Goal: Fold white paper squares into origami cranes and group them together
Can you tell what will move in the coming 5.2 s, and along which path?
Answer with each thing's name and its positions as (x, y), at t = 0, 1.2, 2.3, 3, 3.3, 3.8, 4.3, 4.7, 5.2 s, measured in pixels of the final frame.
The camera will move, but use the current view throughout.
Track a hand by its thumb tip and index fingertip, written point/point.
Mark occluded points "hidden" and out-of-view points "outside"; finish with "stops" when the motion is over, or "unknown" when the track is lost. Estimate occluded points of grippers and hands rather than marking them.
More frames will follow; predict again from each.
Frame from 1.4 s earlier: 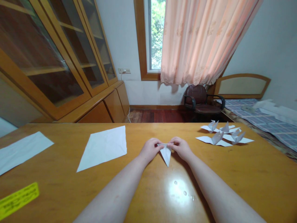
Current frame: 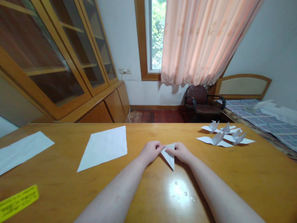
left hand: (164, 146)/(160, 151) (164, 145)/(163, 150) (163, 145)/(164, 145) (162, 146)/(163, 145) (162, 147)/(164, 147) stops
right hand: (166, 150)/(168, 155) (166, 150)/(167, 150) (167, 149)/(166, 140) (168, 149)/(165, 142) (168, 148)/(165, 145) stops

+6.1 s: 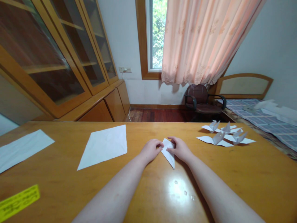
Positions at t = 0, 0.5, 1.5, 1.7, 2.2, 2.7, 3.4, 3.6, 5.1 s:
partly folded white origami paper: (168, 151) (168, 153) (168, 147) (168, 148) (167, 148) (165, 147) (165, 150) (164, 148) (166, 143)
left hand: (161, 148)/(164, 148) (160, 147)/(162, 149) (162, 144)/(164, 141) (164, 145)/(165, 144) (163, 147)/(164, 144) (160, 147)/(164, 144) (161, 146)/(163, 143) (160, 144)/(162, 141) (157, 139)/(159, 140)
right hand: (168, 149)/(168, 138) (168, 149)/(170, 147) (171, 141)/(171, 142) (170, 142)/(171, 142) (171, 141)/(171, 141) (170, 144)/(170, 141) (169, 143)/(172, 147) (172, 144)/(171, 146) (169, 145)/(168, 142)

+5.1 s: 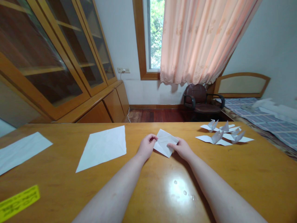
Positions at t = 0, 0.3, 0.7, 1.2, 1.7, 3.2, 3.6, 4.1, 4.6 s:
partly folded white origami paper: (165, 143) (167, 141) (162, 140) (162, 143) (164, 146) (165, 149) stops
left hand: (156, 140)/(158, 140) (158, 141)/(160, 139) (161, 140)/(164, 137) (160, 142)/(162, 138) (161, 143)/(163, 138) (158, 147)/(160, 139) stops
right hand: (168, 145)/(167, 142) (169, 142)/(167, 141) (167, 148)/(163, 143) (170, 144)/(169, 145) (170, 141)/(172, 133) (169, 148)/(169, 136) stops

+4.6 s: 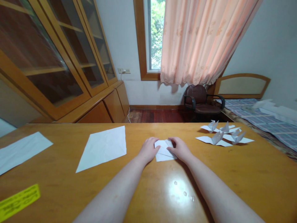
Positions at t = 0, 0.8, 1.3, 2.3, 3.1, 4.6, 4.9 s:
left hand: (159, 146)/(159, 140) (159, 146)/(160, 142) (159, 146)/(161, 143) (159, 147)/(159, 147) (158, 145)/(159, 142) (158, 143)/(159, 138) (158, 143)/(159, 138)
right hand: (168, 148)/(168, 139) (168, 147)/(168, 141) (168, 149)/(167, 141) (168, 149)/(168, 140) (167, 148)/(167, 147) (168, 146)/(166, 142) (168, 146)/(166, 147)

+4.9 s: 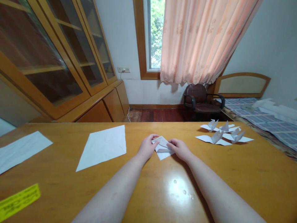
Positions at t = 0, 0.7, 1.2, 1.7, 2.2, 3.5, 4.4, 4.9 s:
partly folded white origami paper: (162, 148) (163, 147) (165, 143) (168, 138) (167, 141) (166, 148) (167, 150) (167, 152)
left hand: (158, 142)/(159, 137) (159, 141)/(159, 135) (161, 143)/(156, 131) (159, 139)/(158, 139) (163, 144)/(162, 141) (162, 143)/(163, 141) (164, 147)/(164, 145) (164, 148)/(165, 142)
right hand: (167, 145)/(166, 146) (167, 146)/(167, 149) (167, 148)/(165, 148) (168, 142)/(166, 140) (167, 146)/(164, 143) (167, 143)/(166, 144) (170, 145)/(167, 143) (166, 146)/(168, 147)

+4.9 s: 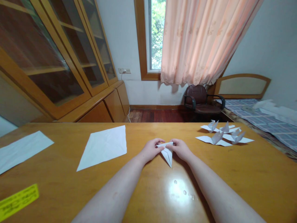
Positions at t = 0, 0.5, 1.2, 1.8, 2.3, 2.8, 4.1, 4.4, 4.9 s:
partly folded white origami paper: (167, 152) (167, 154) (167, 154) (169, 148) (168, 151) (165, 150) (165, 149) (165, 148) (163, 143)
left hand: (164, 148)/(165, 142) (166, 148)/(165, 147) (164, 144)/(159, 149) (163, 145)/(163, 141) (164, 146)/(166, 143) (161, 141)/(162, 144) (160, 147)/(165, 144) (160, 146)/(165, 142) (158, 143)/(160, 138)
right hand: (166, 146)/(168, 147) (168, 144)/(170, 149) (167, 144)/(169, 149) (172, 138)/(174, 145) (170, 140)/(169, 144) (167, 144)/(169, 146) (170, 140)/(170, 140) (170, 139)/(170, 139) (168, 144)/(168, 137)

